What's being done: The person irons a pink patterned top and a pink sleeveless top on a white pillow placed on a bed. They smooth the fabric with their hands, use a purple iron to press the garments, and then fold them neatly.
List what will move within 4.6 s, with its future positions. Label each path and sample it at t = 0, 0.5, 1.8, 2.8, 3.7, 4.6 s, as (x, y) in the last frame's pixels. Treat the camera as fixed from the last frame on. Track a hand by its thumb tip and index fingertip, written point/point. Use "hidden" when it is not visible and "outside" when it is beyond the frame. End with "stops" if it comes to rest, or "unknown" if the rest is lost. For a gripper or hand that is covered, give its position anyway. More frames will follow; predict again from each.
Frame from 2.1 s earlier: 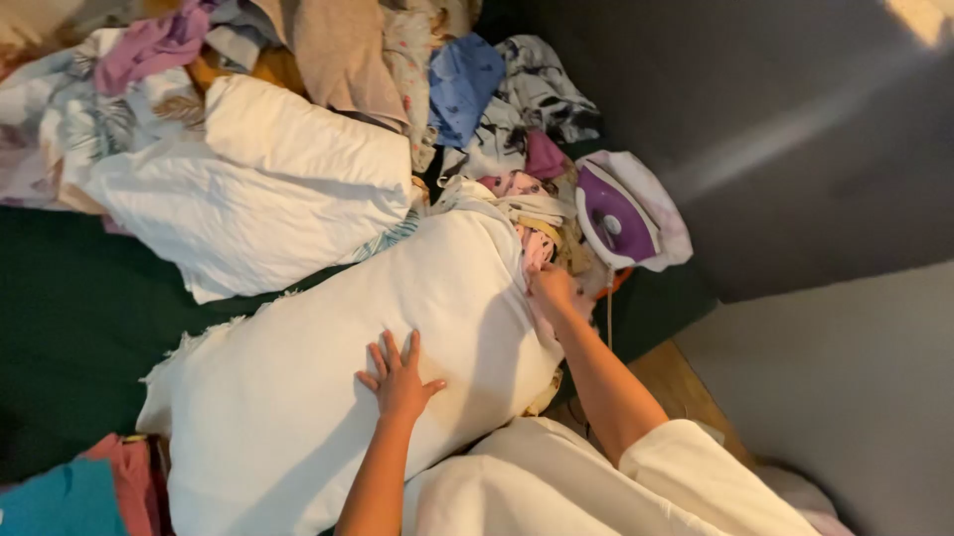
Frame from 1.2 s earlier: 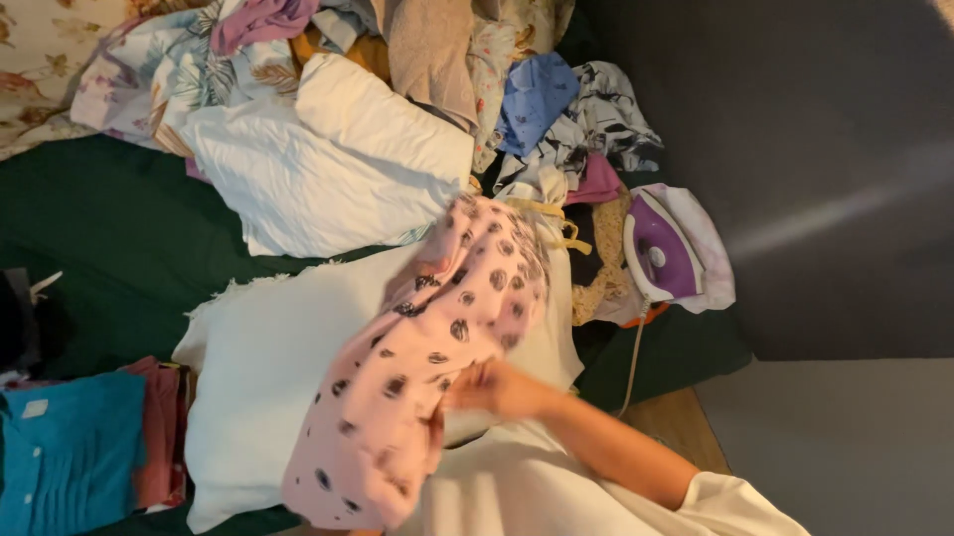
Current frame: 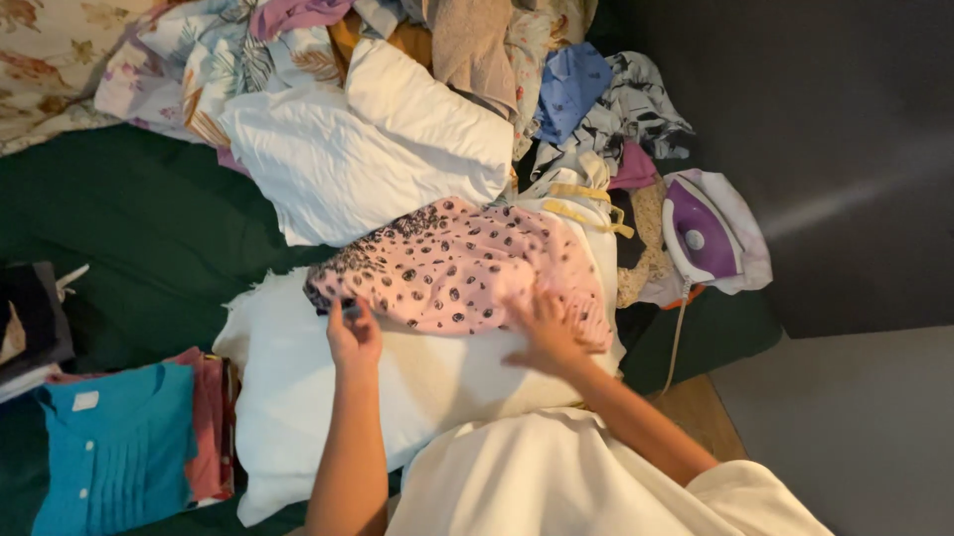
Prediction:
pink top with black pattern: (455, 271) (456, 267) (477, 295) (503, 277) (462, 354) (433, 251)
left hand: (334, 297)/(345, 306) (369, 272)/(357, 287) (367, 286)/(351, 308) (486, 293)/(472, 276) (475, 333)/(495, 329) (319, 240)/(312, 226)
right hand: (502, 364)/(503, 295) (573, 266)/(557, 250) (521, 265)/(531, 240) (578, 237)/(537, 249) (454, 318)/(436, 301) (571, 141)/(577, 126)

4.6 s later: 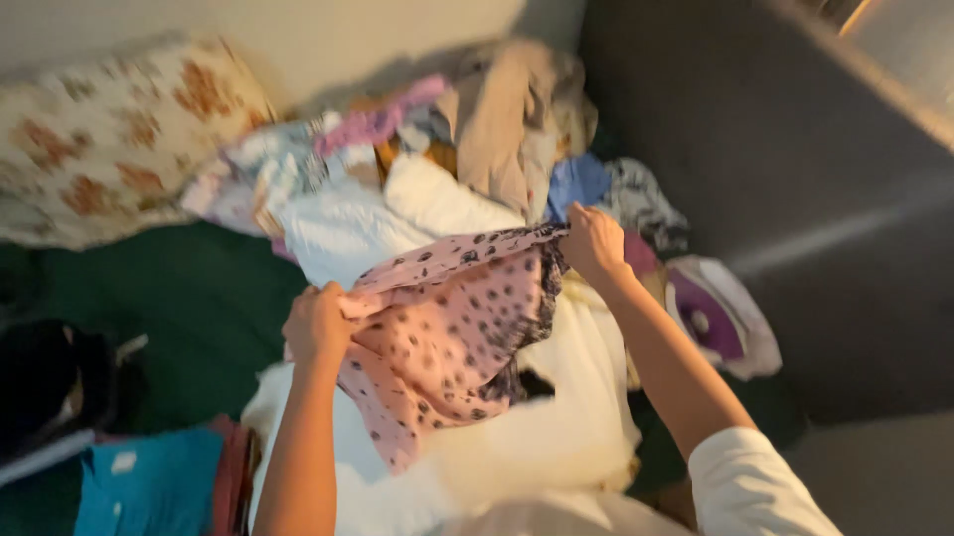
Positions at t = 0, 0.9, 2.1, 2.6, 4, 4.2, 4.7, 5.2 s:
pink top with black pattern: (447, 331) (423, 346) (446, 351) (443, 369) (450, 378) (455, 369) (447, 379) (447, 379)
purple and white iron: (707, 316) (707, 316) (707, 316) (707, 316) (707, 316) (707, 316) (707, 316) (696, 340)
left hand: (346, 318)/(341, 306) (337, 425)/(348, 426) (335, 456)/(336, 446) (335, 449)/(299, 461) (369, 465)/(339, 456) (456, 435)/(431, 404) (592, 411)/(575, 372) (567, 437)/(560, 395)
right hand: (572, 236)/(577, 225) (572, 330)/(575, 328) (596, 389)/(594, 378) (598, 375)/(603, 380) (641, 388)/(640, 378) (635, 381)/(637, 372) (650, 359)/(662, 335) (671, 362)/(681, 352)

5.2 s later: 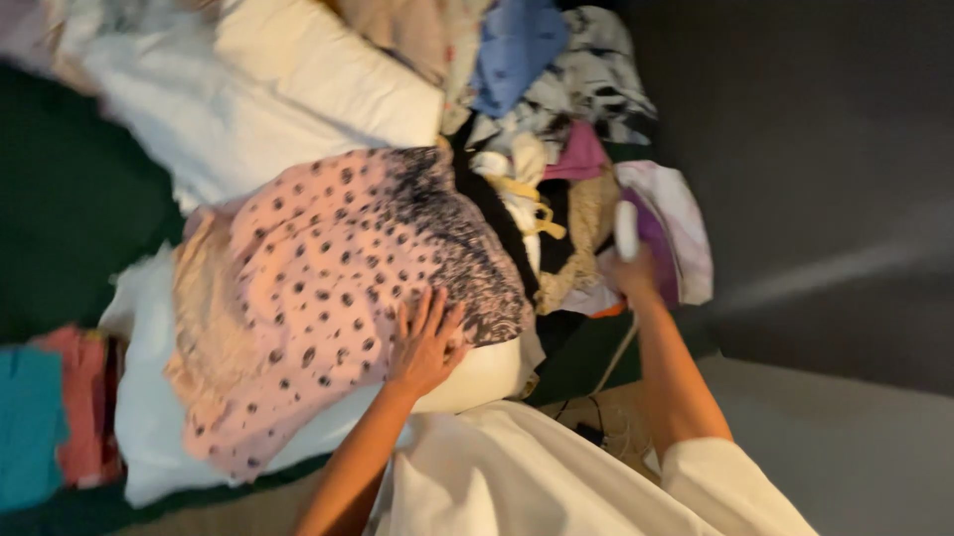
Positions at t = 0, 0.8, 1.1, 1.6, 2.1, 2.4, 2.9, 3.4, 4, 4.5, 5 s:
pink top with black pattern: (340, 290) (340, 290) (332, 259) (353, 248) (362, 246) (309, 258) (318, 270) (308, 263) (267, 282) (273, 278) (263, 288)
purple and white iron: (641, 241) (234, 405) (216, 387) (251, 386) (246, 405) (230, 406) (245, 423) (209, 373) (380, 276) (190, 371) (379, 281)
left hand: (465, 347)/(462, 304) (222, 390)/(168, 395) (225, 408)/(210, 398) (264, 396)/(268, 398) (273, 393)/(264, 397) (227, 395)/(216, 404) (250, 422)/(247, 417) (233, 378)/(231, 376) (210, 382)/(204, 371) (212, 377)/(197, 368) (205, 381)/(190, 373)
right hand: (610, 260)/(626, 248) (283, 417)/(258, 385) (267, 401)/(225, 381) (293, 390)/(256, 376) (276, 410)/(263, 387) (261, 409)/(234, 387) (264, 417)/(245, 389) (242, 373)/(224, 339) (368, 265)/(382, 229) (220, 378)/(218, 345) (370, 271)/(385, 237)

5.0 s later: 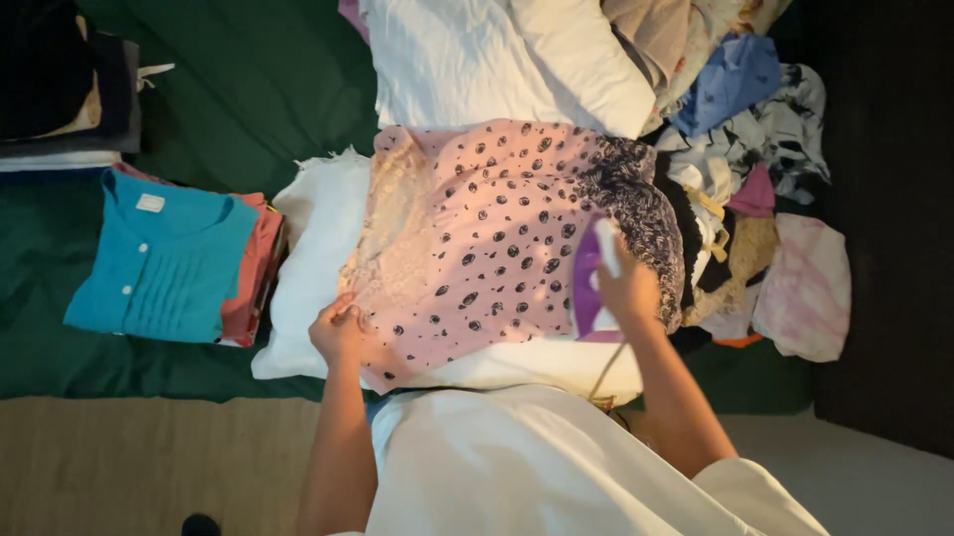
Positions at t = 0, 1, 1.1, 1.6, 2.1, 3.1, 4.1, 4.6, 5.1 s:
purple and white iron: (599, 277) (529, 267) (525, 280) (682, 267) (517, 284) (449, 277) (638, 294) (657, 309) (643, 292)
left hand: (363, 305)/(356, 293) (454, 315)/(441, 271) (455, 312)/(461, 276) (453, 321)/(472, 288) (488, 320)/(462, 269) (423, 343)/(394, 278) (512, 327)/(472, 263) (528, 332)/(527, 289) (587, 320)/(552, 269)
right hand: (594, 265)/(612, 239) (525, 252)/(540, 224) (524, 276)/(532, 240) (677, 255)/(702, 227) (516, 288)/(516, 249) (447, 284)/(439, 249) (628, 305)/(651, 283) (653, 317)/(676, 286) (635, 314)/(656, 280)

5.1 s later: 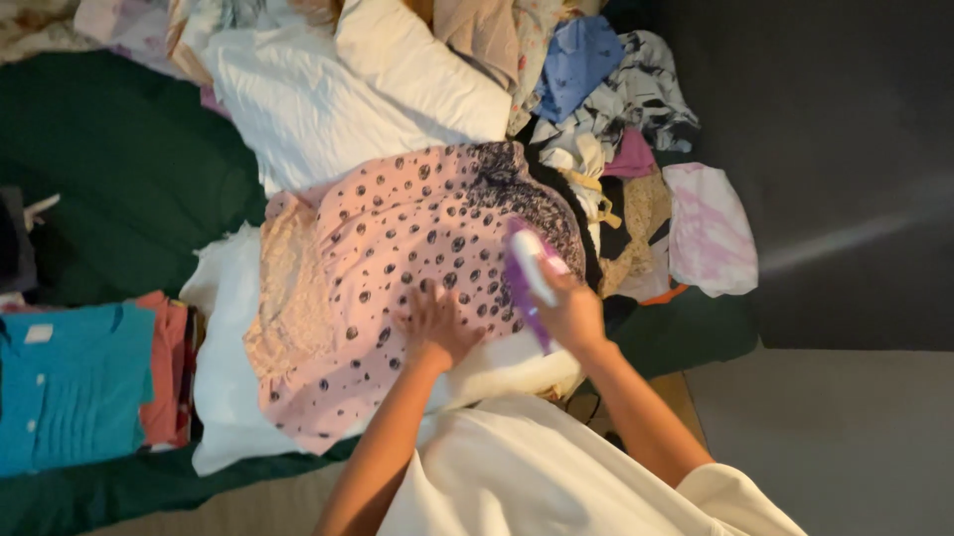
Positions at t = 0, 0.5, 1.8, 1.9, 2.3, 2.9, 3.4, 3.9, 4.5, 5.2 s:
purple and white iron: (532, 278) (584, 244) (501, 269) (492, 264) (494, 268) (539, 236) (651, 217) (747, 213) (695, 223) (695, 223)
left hand: (490, 321)/(450, 284) (488, 312)/(467, 282) (489, 321)/(439, 276) (488, 326)/(442, 279) (476, 333)/(451, 281) (486, 330)/(448, 286) (516, 314)/(484, 266) (513, 325)/(503, 292) (302, 381)/(310, 340) (291, 452)/(302, 380)
right hand: (532, 301)/(539, 263) (564, 258)/(572, 225) (469, 290)/(459, 259) (463, 274)/(455, 241) (473, 285)/(463, 253) (522, 249)/(521, 217) (627, 234)/(643, 204) (681, 245)/(697, 213) (587, 275)/(594, 247) (574, 335)/(544, 277)

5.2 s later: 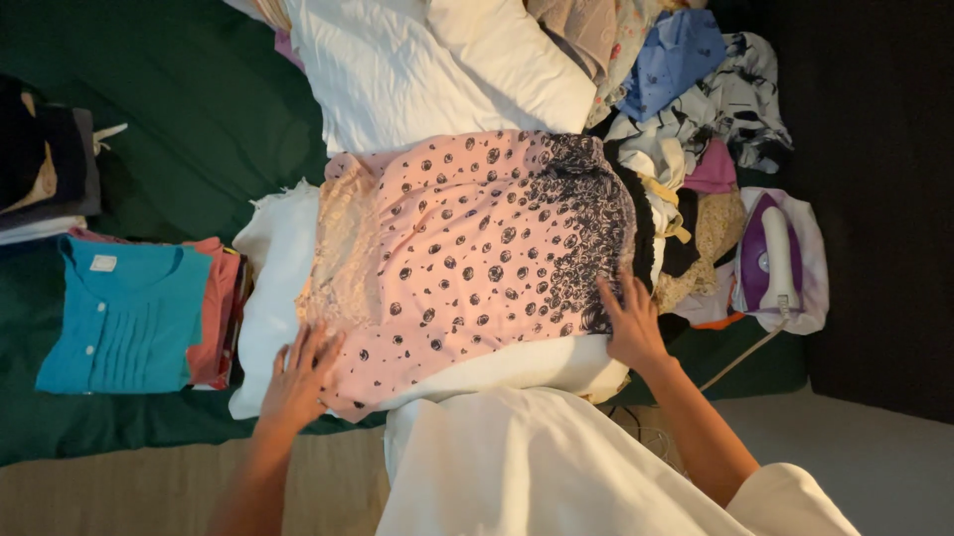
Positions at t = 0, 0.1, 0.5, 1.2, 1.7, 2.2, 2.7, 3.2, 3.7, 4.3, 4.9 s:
pink top with black pattern: (470, 256) (470, 256) (473, 263) (481, 240) (472, 240) (471, 239) (471, 186) (454, 129) (468, 261) (464, 292) (472, 288)
left hand: (321, 400)/(340, 335) (329, 398)/(350, 343) (331, 375)/(344, 353) (314, 288)/(314, 318) (324, 328)/(314, 310) (327, 332)/(303, 305) (279, 214)/(269, 202) (224, 160)/(195, 119) (287, 343)/(271, 317) (317, 368)/(282, 336) (412, 325)/(405, 318)
right hand: (615, 341)/(597, 277) (619, 340)/(595, 280) (621, 322)/(597, 291) (617, 250)/(618, 242) (638, 266)/(641, 231) (633, 258)/(662, 207) (682, 127)/(692, 99) (733, 89)/(774, 23) (666, 276)/(693, 229) (652, 316)/(668, 288) (662, 300)/(671, 280)

